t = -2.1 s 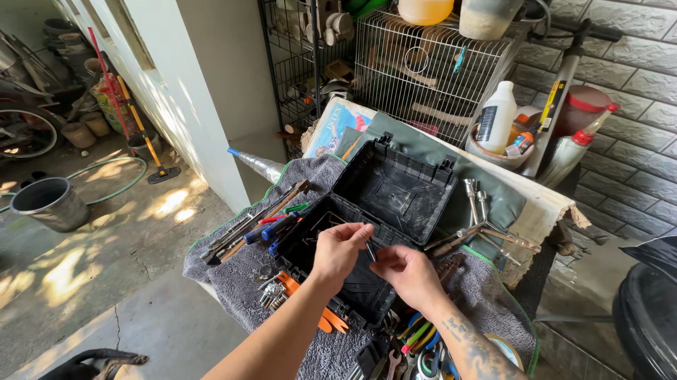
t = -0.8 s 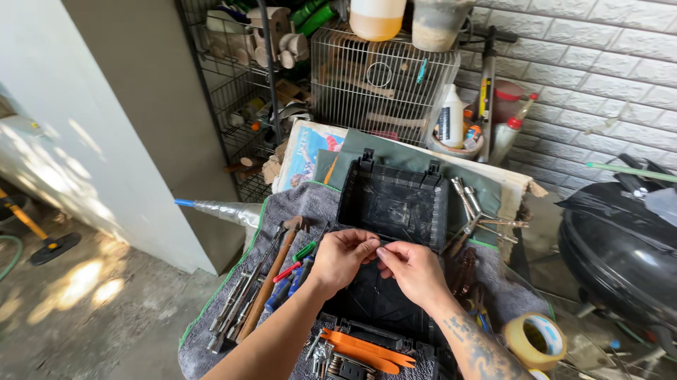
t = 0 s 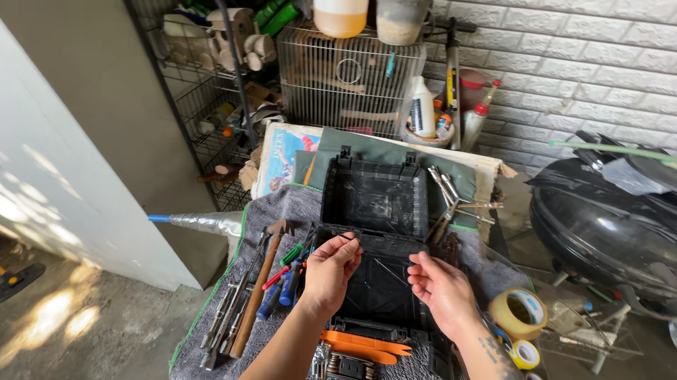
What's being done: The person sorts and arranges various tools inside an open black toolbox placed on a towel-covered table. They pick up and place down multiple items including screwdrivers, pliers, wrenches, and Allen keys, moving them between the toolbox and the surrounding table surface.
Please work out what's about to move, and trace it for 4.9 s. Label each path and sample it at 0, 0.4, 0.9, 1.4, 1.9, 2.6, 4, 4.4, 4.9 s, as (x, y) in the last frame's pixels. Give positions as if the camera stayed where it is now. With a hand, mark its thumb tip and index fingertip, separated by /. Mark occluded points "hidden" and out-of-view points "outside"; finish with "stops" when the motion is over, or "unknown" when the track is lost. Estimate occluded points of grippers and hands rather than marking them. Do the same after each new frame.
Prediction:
thin black cable tie: (379, 251) (442, 263) (530, 356) (537, 378) hidden hidden hidden hidden hidden
left hand: (353, 242)/(354, 237) (434, 253)/(436, 249) (511, 318)/(507, 315) (518, 355)/(510, 354) (510, 339)/(507, 338) (399, 271)/(400, 267) (326, 267)/(337, 270) (328, 267)/(338, 271) (341, 275)/(336, 263)
right hand: (422, 254)/(411, 260) (455, 281)/(450, 274) (538, 373)/(534, 370) (536, 373)/(532, 368) (529, 340)/(520, 340) (461, 256)/(440, 260) (378, 315)/(378, 310) (375, 315)/(372, 311) (369, 293)/(363, 288)

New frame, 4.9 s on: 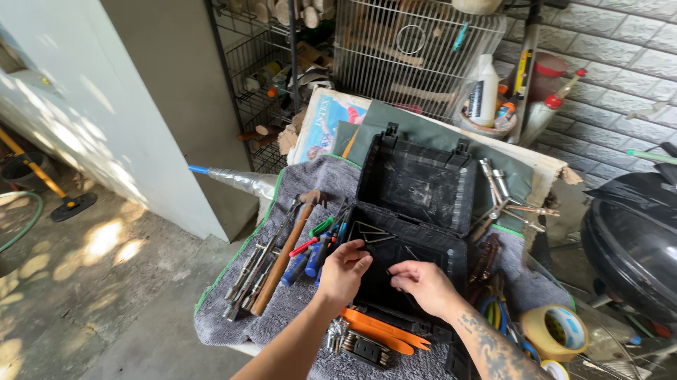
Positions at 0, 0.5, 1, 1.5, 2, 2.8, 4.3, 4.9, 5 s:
thin black cable tie: (387, 272) (403, 261) (402, 231) (423, 224) (414, 242) (462, 285) hidden hidden hidden
left hand: (369, 256)/(365, 243) (393, 227)/(393, 230) (390, 216)/(391, 219) (400, 215)/(405, 216) (421, 226)/(420, 225) (469, 273)/(465, 276) (542, 358)/(539, 356) (538, 347)/(536, 348) (533, 341)/(533, 343)
right hand: (394, 279)/(388, 273) (404, 249)/(396, 244) (416, 244)/(411, 231) (433, 234)/(431, 225) (416, 243)/(405, 244) (463, 290)/(452, 287) (546, 368)/(546, 373) outside (543, 379)/(538, 379)

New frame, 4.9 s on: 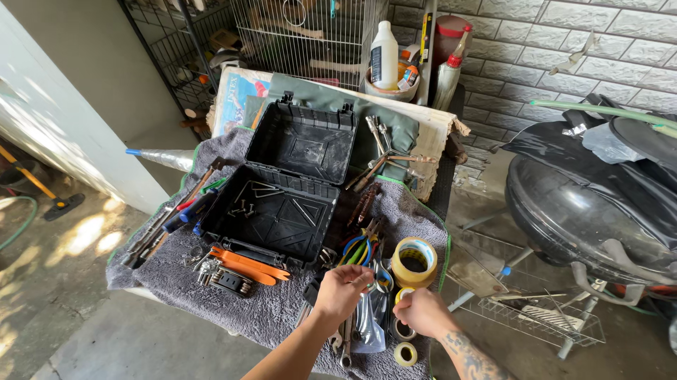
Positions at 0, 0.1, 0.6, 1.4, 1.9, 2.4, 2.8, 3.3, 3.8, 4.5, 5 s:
thin black cable tie: hidden hidden hidden hidden hidden hidden (250, 213) (240, 180) (241, 174) (248, 187) (248, 186)
left hand: (369, 275)/(371, 278) (364, 270)/(367, 273) (290, 213)/(296, 214) (233, 201)/(238, 206) (232, 199)/(237, 204) (234, 200)/(239, 204) (243, 208)/(251, 210) (218, 163)/(223, 160) (226, 161)/(234, 162) (240, 173)/(242, 176) (242, 180)/(243, 182)
right hand: (401, 313)/(399, 314) (397, 311)/(395, 313) (342, 243)/(343, 239) (255, 253)/(256, 250) (256, 251)/(254, 245) (266, 253)/(268, 251) (252, 217)/(255, 215) (254, 194)/(259, 190) (254, 185)/(259, 181) (254, 204)/(254, 205) (252, 211)/(248, 213)

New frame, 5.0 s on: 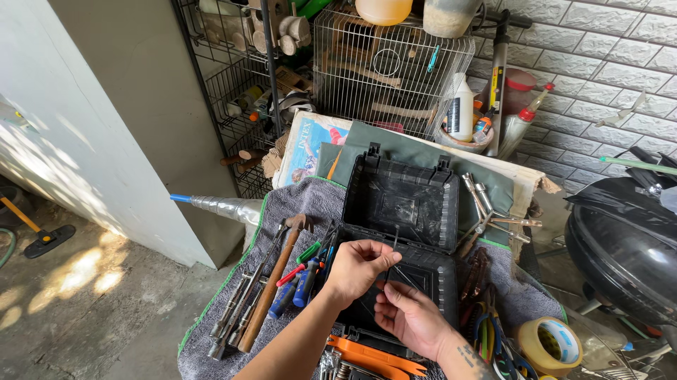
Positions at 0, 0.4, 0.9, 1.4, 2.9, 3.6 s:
thin black cable tie: (390, 260) (380, 260) (376, 260) (421, 280) hidden hidden
left hand: (396, 257)/(392, 258) (374, 241)/(382, 247) (371, 244)/(380, 250) (420, 272)/(427, 277) outside (521, 373)/(520, 365)
right hand: (391, 286)/(381, 286) (385, 281)/(382, 278) (385, 280)/(381, 280) (423, 299)/(418, 298) outside (572, 352)/(548, 349)

